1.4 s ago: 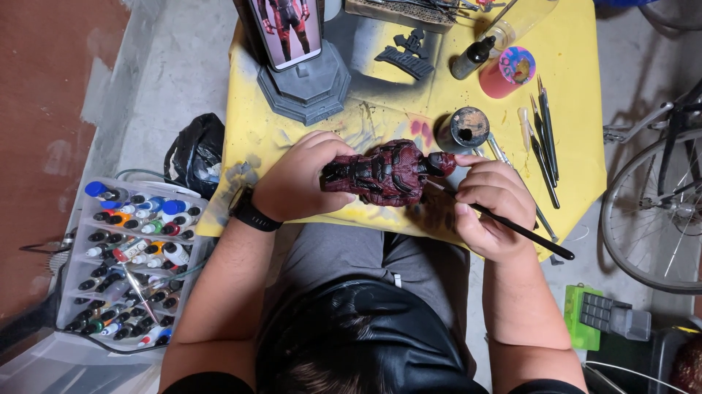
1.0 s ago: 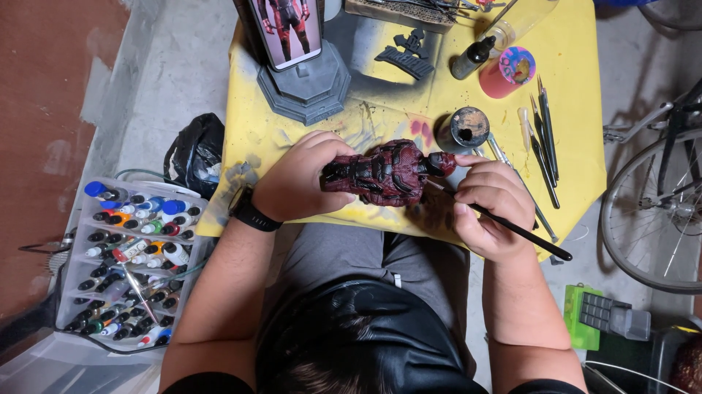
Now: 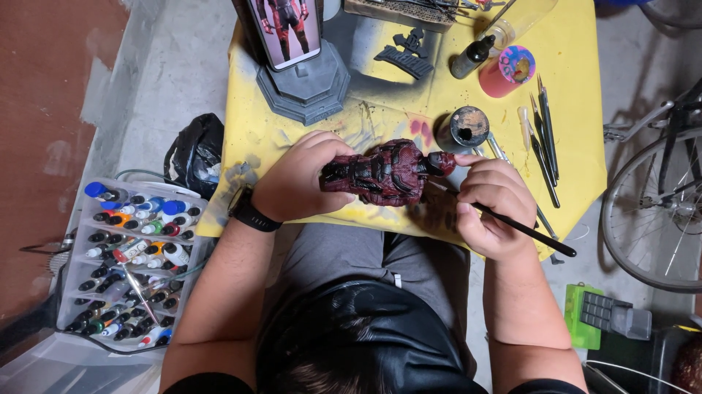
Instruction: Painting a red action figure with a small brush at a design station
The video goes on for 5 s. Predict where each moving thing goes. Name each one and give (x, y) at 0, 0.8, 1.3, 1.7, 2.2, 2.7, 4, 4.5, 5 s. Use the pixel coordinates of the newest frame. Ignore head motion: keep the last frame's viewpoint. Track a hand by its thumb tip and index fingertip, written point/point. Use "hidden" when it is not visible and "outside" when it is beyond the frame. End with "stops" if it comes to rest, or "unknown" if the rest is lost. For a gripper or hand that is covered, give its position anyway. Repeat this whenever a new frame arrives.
dark red action figure: (387, 173) (387, 173) (387, 173) (387, 173) (387, 172) (388, 175) (377, 177) (384, 205) (385, 189)
long black-handled fine paintbrush: (500, 216) (496, 215) (499, 214) (504, 215) (544, 165) (532, 161) (567, 240) (617, 322) (635, 310)
left hand: (347, 195)/(354, 158) (346, 195)/(353, 159) (346, 195)/(353, 158) (346, 195)/(352, 158) (350, 198)/(352, 160) (349, 200)/(353, 160) (344, 202)/(359, 158) (345, 236)/(373, 196) (396, 235)/(375, 182)
right hand: (459, 199)/(458, 198) (457, 197)/(456, 197) (459, 196)/(459, 197) (462, 197)/(464, 196) (517, 150)/(515, 148) (505, 149)/(501, 152) (522, 232)/(520, 224) (548, 314)/(539, 296) (583, 294)/(591, 285)

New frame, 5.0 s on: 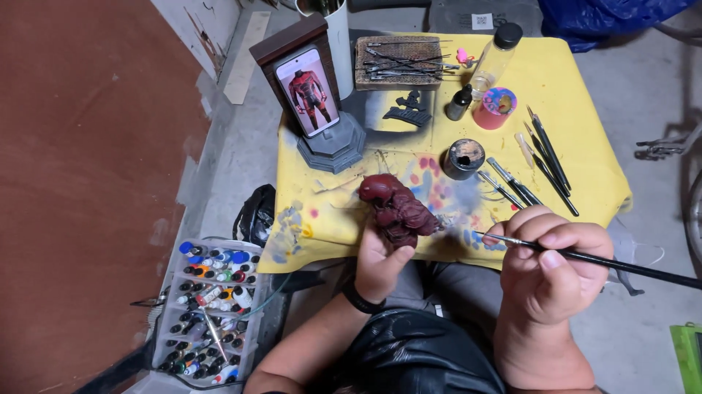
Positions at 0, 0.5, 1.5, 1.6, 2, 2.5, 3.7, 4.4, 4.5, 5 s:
dark red action figure: (397, 210) (407, 213) (410, 214) (410, 213) (411, 211) (410, 208) (416, 218) stops
long black-handled fine paintbrush: (587, 258) (553, 252) (537, 272) (537, 270) (536, 264) (523, 268) (535, 251) (531, 245) stops
left hand: (411, 246)/(389, 206) (417, 247)/(386, 214) (422, 226)/(395, 204) (422, 229)/(393, 204) (420, 232)/(388, 205) (420, 231)/(387, 205) (425, 233)/(404, 206) stops
right hand: (544, 253)/(550, 245) (504, 238)/(507, 233) (489, 253)/(493, 248) (489, 250)/(493, 246) (489, 243)/(493, 240) (477, 239)/(483, 236) (474, 235)/(475, 232) (468, 230)/(471, 230) stops

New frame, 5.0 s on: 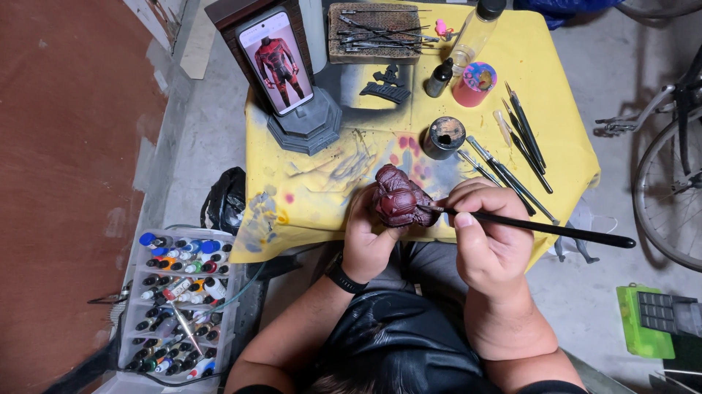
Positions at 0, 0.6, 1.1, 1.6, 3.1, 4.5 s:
dark red action figure: (401, 199) (402, 198) (402, 198) (401, 197) (392, 214) (373, 154)
long black-handled fine paintbrush: (524, 224) (523, 224) (526, 224) (527, 224) (584, 224) (498, 151)
left hand: (411, 217)/(391, 189) (410, 218)/(389, 189) (411, 216)/(389, 189) (411, 216)/(390, 188) (373, 206)/(418, 203) (379, 192)/(351, 155)
right hand: (458, 212)/(461, 211) (458, 208)/(460, 210) (464, 210)/(465, 210) (464, 210)/(466, 210) (542, 214)/(548, 203) (474, 145)/(470, 142)

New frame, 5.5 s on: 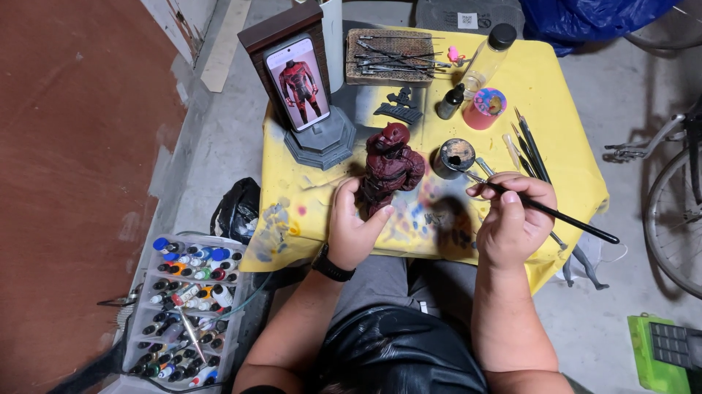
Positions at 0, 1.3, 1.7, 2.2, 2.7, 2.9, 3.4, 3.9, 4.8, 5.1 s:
dark red action figure: (391, 167) (397, 192) (404, 178) (420, 198) (417, 210) (414, 211) (402, 202) (393, 203) stops
long black-handled fine paintbrush: (537, 206) (553, 220) (472, 206) (487, 211) (479, 211) (474, 211) (489, 219) (479, 252) (473, 250) (469, 250)
left hand: (390, 207)/(365, 180) (366, 215)/(362, 182) (407, 218)/(380, 185) (412, 236)/(379, 185) (419, 243)/(410, 188) (419, 236)/(410, 191) (405, 223)/(395, 185) (399, 222)/(383, 183) stops
right hand: (509, 192)/(509, 187) (521, 208)/(523, 202) (437, 198)/(456, 184) (442, 201)/(464, 190) (439, 210)/(451, 205) (436, 211)/(450, 206) (497, 228)/(460, 205) (441, 231)/(446, 224) (435, 226)/(439, 221) (433, 227)/(437, 221)

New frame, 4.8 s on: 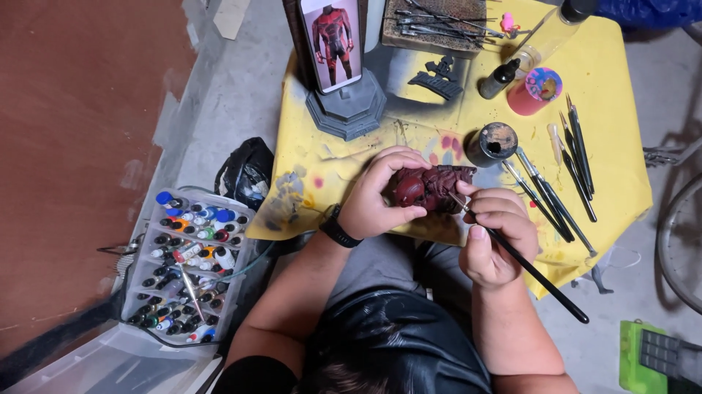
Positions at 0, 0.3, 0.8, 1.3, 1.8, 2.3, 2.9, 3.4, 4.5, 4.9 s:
dark red action figure: (431, 188) (429, 185) (430, 186) (432, 187) (432, 188) (432, 188) (439, 176) stops
long black-handled fine paintbrush: (518, 257) (514, 256) (514, 258) (531, 260) (532, 261) (532, 261) (550, 214) stops
left hand: (432, 210)/(423, 165) (432, 208)/(421, 163) (432, 210)/(423, 165) (433, 210)/(423, 165) (433, 212)/(423, 166) (434, 212)/(425, 167) (436, 190)/(431, 150) (436, 191)/(435, 151) (439, 203)/(427, 165) (438, 205)/(428, 162)
right hand: (477, 225)/(481, 218) (475, 225)/(479, 219) (476, 227)/(480, 219) (488, 230)/(490, 224) (489, 231)/(492, 225) (490, 230)/(492, 226) (521, 191)/(522, 187) (521, 194)/(521, 190) (531, 194)/(531, 186) (529, 194)/(529, 188)

